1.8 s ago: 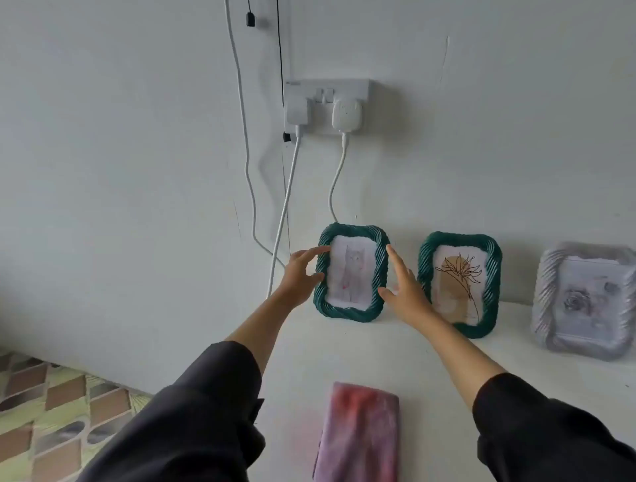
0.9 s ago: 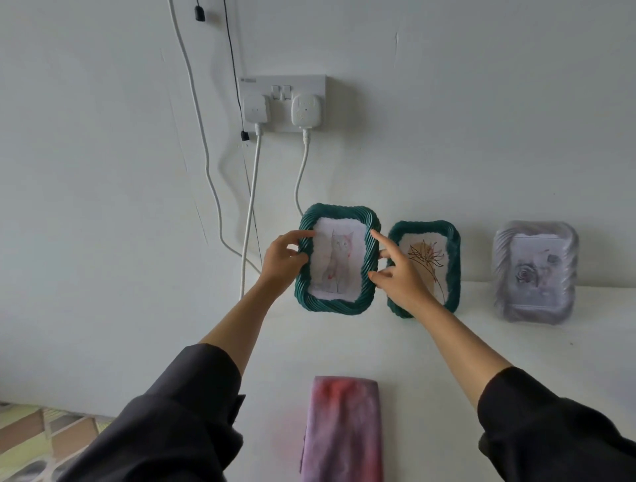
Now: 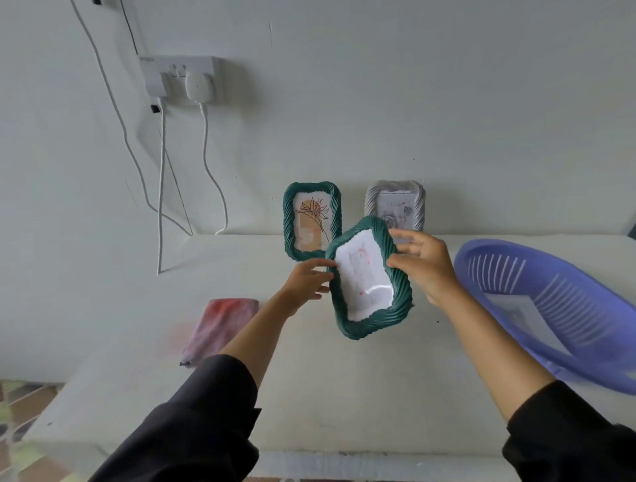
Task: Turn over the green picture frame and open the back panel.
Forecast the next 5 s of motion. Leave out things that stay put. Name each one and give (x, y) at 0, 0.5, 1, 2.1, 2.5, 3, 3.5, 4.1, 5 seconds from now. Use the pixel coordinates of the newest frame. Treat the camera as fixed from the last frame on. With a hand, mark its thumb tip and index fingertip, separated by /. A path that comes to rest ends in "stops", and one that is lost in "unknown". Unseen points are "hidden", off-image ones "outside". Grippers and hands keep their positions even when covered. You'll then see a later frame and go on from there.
green rope-patterned picture frame: (369, 277) (360, 307) (353, 330) (350, 337) (351, 334) stops
brown cardboard back panel: hidden (363, 309) (352, 330) (350, 336) (350, 333) stops
left hand: (330, 276)/(336, 267) (344, 248)/(342, 239) (314, 304)/(320, 294) (330, 289)/(330, 289) (330, 283)/(329, 282) (322, 325)/(323, 316) (327, 374)/(329, 355) (329, 373)/(331, 364) (325, 313)/(328, 314)
right hand: (388, 261)/(386, 232) (356, 262)/(352, 251) (356, 328)/(355, 313) (369, 291)/(366, 291) (369, 289)/(365, 288) (378, 348)/(377, 340) (379, 380)/(379, 362) (379, 380)/(379, 371) (377, 327)/(377, 314)

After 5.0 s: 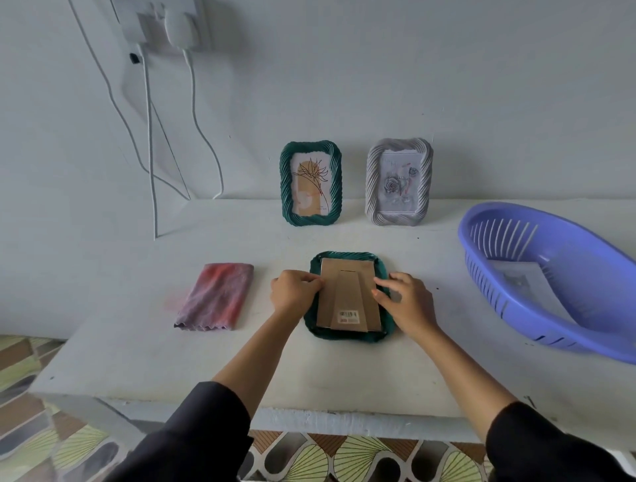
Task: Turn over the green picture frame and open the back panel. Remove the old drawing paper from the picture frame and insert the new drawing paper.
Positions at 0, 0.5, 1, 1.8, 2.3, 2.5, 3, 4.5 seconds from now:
brown cardboard back panel: (348, 294) (352, 288) (348, 288) (273, 282) (280, 292) stops
drawing paper with faint pinkish sketch: hidden (349, 293) (349, 293) (349, 293) (349, 293) (349, 293) (349, 293) (479, 311)
left hand: (321, 279)/(324, 279) (330, 272)/(330, 266) (322, 275)/(327, 271) (249, 265)/(266, 254) (264, 275)/(271, 269) (304, 270)/(304, 266) (332, 282)/(321, 271) (484, 243)/(472, 233)
right hand: (373, 292)/(374, 279) (376, 289)/(377, 277) (381, 286)/(376, 273) (376, 292)/(371, 279) (376, 291)/(371, 278) (376, 291)/(371, 278) (376, 289)/(373, 275) (536, 289)/(555, 289)

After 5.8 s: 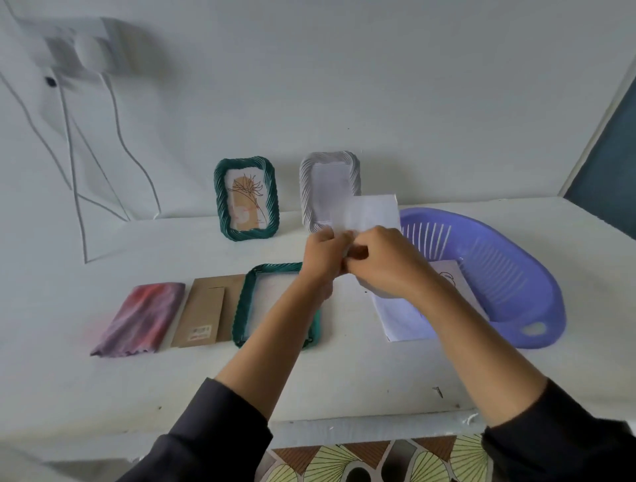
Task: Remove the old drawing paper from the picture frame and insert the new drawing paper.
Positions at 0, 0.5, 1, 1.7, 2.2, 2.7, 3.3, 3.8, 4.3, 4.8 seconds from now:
brown cardboard back panel: (209, 311) (209, 311) (209, 311) (209, 311) (212, 310) (215, 311) (215, 312) (198, 292) (280, 296) (281, 298)
drawing paper with gray cat sketch: (370, 238) (282, 305) (282, 306) (282, 304) (280, 304) (280, 305) (280, 304) (279, 305) (279, 331) (279, 331)
left hand: (347, 241)/(351, 249) (256, 287)/(254, 287) (260, 303)/(256, 293) (259, 300)/(255, 284) (215, 288)/(213, 278) (212, 307)/(196, 290) (211, 310)/(190, 287) (208, 287)/(183, 261) (292, 291)/(274, 266) (288, 289)/(271, 285)
right hand: (346, 257)/(353, 268) (301, 298)/(309, 284) (299, 299)/(311, 292) (298, 298)/(302, 285) (301, 297)/(304, 280) (304, 304)/(306, 285) (303, 304)/(306, 285) (302, 304)/(305, 286) (301, 284)/(299, 271) (300, 292)/(297, 280)

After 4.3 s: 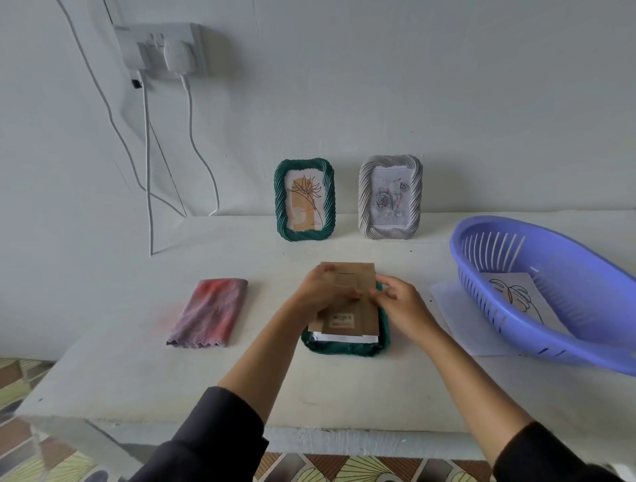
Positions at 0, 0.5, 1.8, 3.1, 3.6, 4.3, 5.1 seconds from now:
brown cardboard back panel: (345, 299) (343, 301) (345, 306) (341, 308) (340, 309) (342, 308) (346, 312)
left hand: (363, 295)/(340, 268) (355, 292)/(335, 288) (313, 299)/(314, 310) (318, 341)/(320, 333) (320, 333)/(320, 331) (317, 333)/(316, 331) (321, 269)/(324, 264)
right hand: (370, 288)/(365, 275) (366, 296)/(361, 284) (374, 301)/(380, 298) (366, 340)/(367, 329) (366, 335)/(376, 338) (369, 330)/(379, 338) (366, 275)/(367, 266)

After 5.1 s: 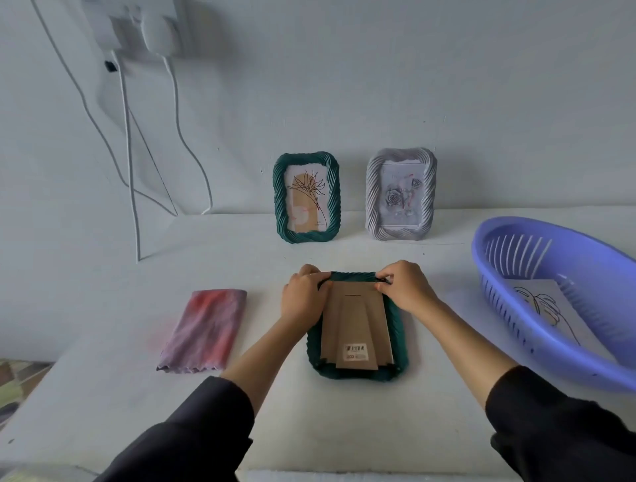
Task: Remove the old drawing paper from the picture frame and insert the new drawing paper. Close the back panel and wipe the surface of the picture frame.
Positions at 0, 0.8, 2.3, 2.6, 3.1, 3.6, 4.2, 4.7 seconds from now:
green rope-patterned picture frame: (356, 325) (357, 325) (370, 322) (372, 318) (340, 325) (350, 330) stops
brown cardboard back panel: (356, 324) (356, 323) (370, 318) (369, 314) hidden hidden hidden hidden
pink and purple cloth: (205, 330) (205, 330) (205, 330) (205, 330) (205, 330) (205, 330) (206, 325) (216, 324)
left hand: (328, 278)/(330, 270) (329, 281)/(329, 274) (318, 323)/(318, 307) (338, 276)/(338, 262) (310, 312)/(299, 274) (320, 324)/(307, 294) (247, 315)/(188, 292) (240, 297)/(219, 295)
right hand: (377, 283)/(378, 272) (380, 282)/(376, 283) (419, 319)/(410, 297) (376, 280)/(370, 273) (381, 314)/(383, 304) (381, 318)/(386, 290) (382, 317)/(386, 290) (355, 295)/(387, 268)

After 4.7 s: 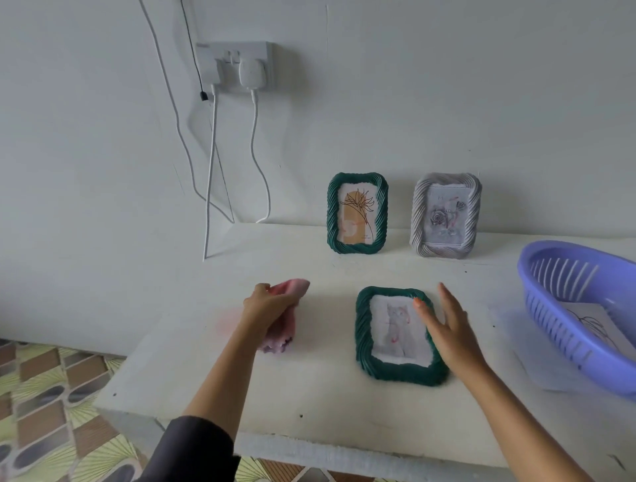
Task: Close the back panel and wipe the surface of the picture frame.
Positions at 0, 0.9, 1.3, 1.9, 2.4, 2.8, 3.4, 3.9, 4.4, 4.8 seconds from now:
green rope-patterned picture frame: (400, 335) (402, 338) (401, 337) (401, 337) (400, 335) (408, 347) (398, 335) (398, 337) (382, 312) (317, 247)
drawing paper with gray cat sketch: (399, 330) (398, 342) (397, 332) (398, 342) (400, 330) (400, 330) (399, 330) (400, 331) (384, 307) (315, 242)
pink and purple cloth: (281, 315) (410, 308) (424, 320) (411, 316) (452, 301) (399, 308) (300, 319) stops
left hand: (303, 293)/(280, 292) (366, 306)/(364, 284) (365, 302)/(364, 285) (366, 306)/(365, 286) (370, 289)/(366, 281) (420, 291)/(388, 269) (334, 303)/(296, 286) (373, 324)/(357, 318) (359, 309)/(346, 289) (293, 255)/(286, 235)
right hand: (410, 298)/(436, 278) (400, 314)/(386, 295) (426, 320)/(405, 301) (406, 324)/(381, 305) (451, 284)/(440, 287) (445, 272)/(382, 286) (433, 326)/(438, 313) (430, 329)/(441, 311) (408, 323)/(414, 298) (325, 248)/(327, 248)

